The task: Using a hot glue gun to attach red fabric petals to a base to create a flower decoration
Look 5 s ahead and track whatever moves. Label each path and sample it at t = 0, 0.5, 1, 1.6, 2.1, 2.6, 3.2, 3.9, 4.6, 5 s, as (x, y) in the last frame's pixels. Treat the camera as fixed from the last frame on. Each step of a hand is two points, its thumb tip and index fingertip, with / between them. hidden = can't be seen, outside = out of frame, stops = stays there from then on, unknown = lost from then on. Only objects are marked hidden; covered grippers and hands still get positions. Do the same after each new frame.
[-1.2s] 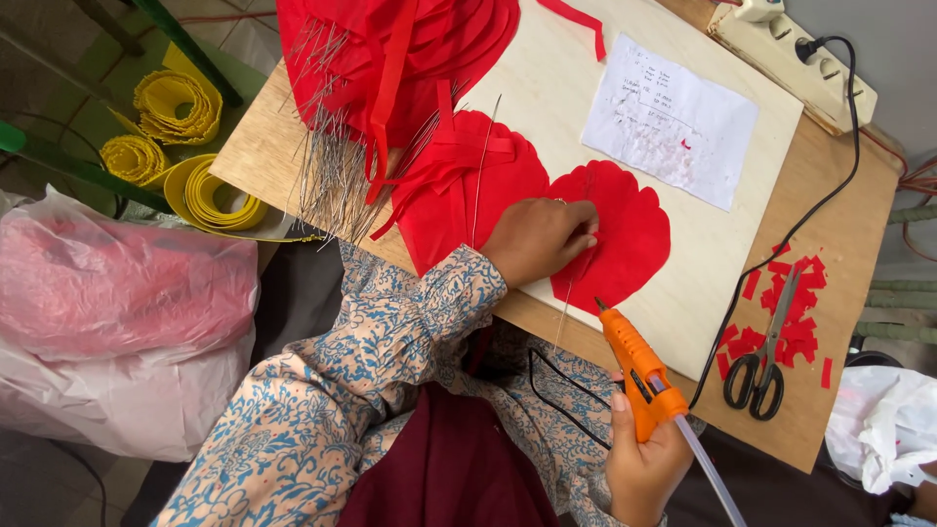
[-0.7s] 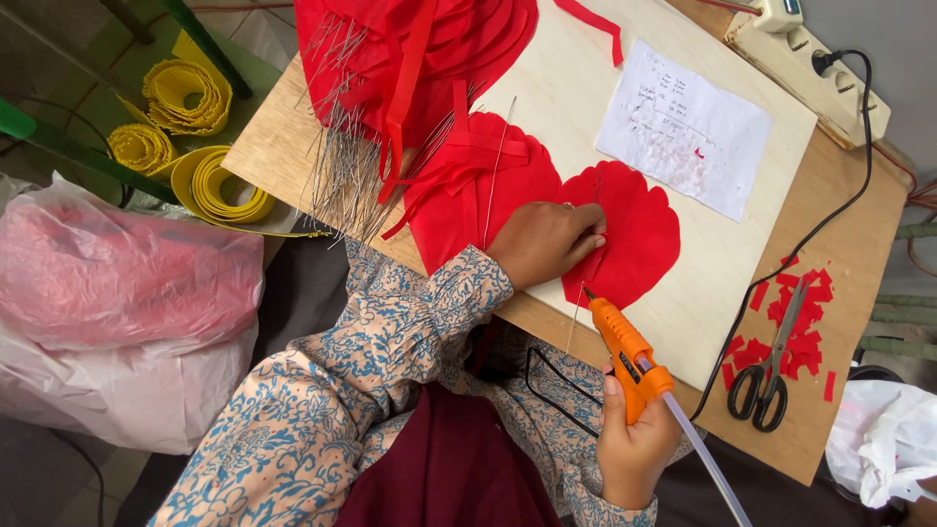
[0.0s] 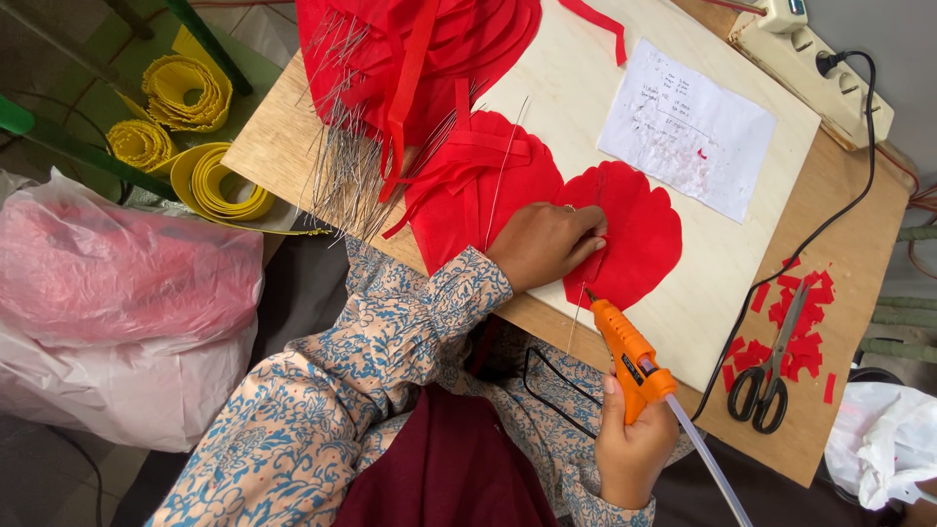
orange hot glue gun: (632, 359) (635, 362) (629, 364) (631, 364) (633, 371) (634, 373) (629, 374) (751, 191) stops
right hand: (610, 380)/(613, 374) (611, 383)/(616, 378) (607, 386)/(621, 376) (607, 387)/(611, 385) (611, 392)/(619, 382) (610, 397)/(622, 389) (610, 397)/(621, 392) (768, 219)/(744, 203) (602, 262)/(607, 254) (598, 278)/(621, 251)

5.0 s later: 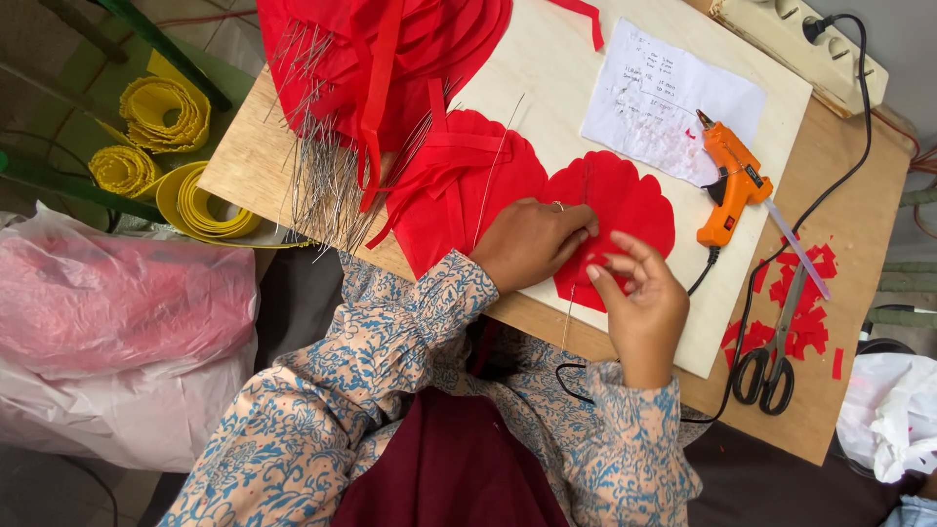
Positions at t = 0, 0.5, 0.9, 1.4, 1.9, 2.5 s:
narrow red fabric strip: (583, 266) (573, 296) (570, 292) (569, 299) stops
right hand: (587, 273)/(609, 244) (564, 319)/(566, 318) (560, 331)/(556, 327) (588, 317)/(572, 281) (594, 331)/(566, 302) (578, 337)/(573, 301)

